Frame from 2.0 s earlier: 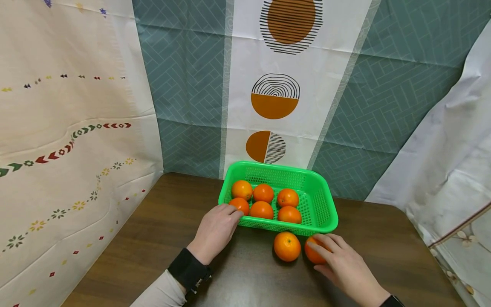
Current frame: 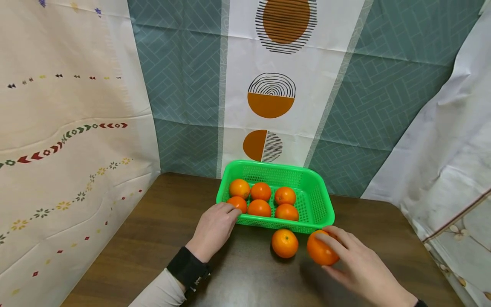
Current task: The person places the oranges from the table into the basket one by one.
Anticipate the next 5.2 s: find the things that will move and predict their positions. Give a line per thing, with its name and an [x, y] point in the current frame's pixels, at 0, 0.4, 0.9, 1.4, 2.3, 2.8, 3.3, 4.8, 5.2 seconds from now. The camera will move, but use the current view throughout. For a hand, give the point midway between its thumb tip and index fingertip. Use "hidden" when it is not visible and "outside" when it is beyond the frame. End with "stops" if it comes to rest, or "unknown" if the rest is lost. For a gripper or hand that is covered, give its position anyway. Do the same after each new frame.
orange: [323, 247] [329, 222] [323, 204] [318, 193] [310, 188] [307, 192] [305, 196] [303, 199] [303, 200]
right hand: [315, 251] [321, 226] [319, 208] [313, 197] [305, 190] [301, 194] [299, 197] stops

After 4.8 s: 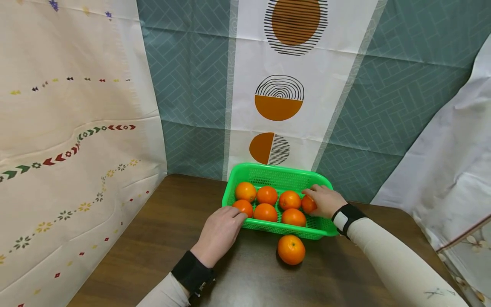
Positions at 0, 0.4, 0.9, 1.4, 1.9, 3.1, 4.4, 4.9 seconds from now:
right hand: [304, 204] [304, 204] [305, 204] [304, 203] [304, 216] [287, 255] stops

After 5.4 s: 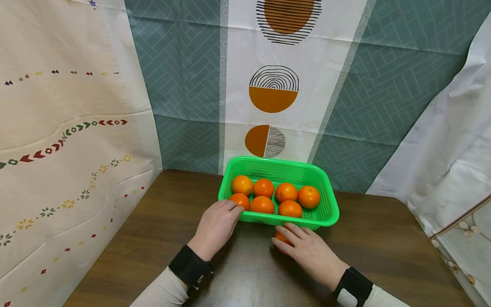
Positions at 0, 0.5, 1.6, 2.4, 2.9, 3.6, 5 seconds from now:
orange: [286, 240] [288, 240] [303, 219] [311, 199] [310, 199] [311, 203] [313, 212]
right hand: [279, 247] [280, 248] [296, 226] [305, 198] [303, 200] [304, 206] [308, 208]

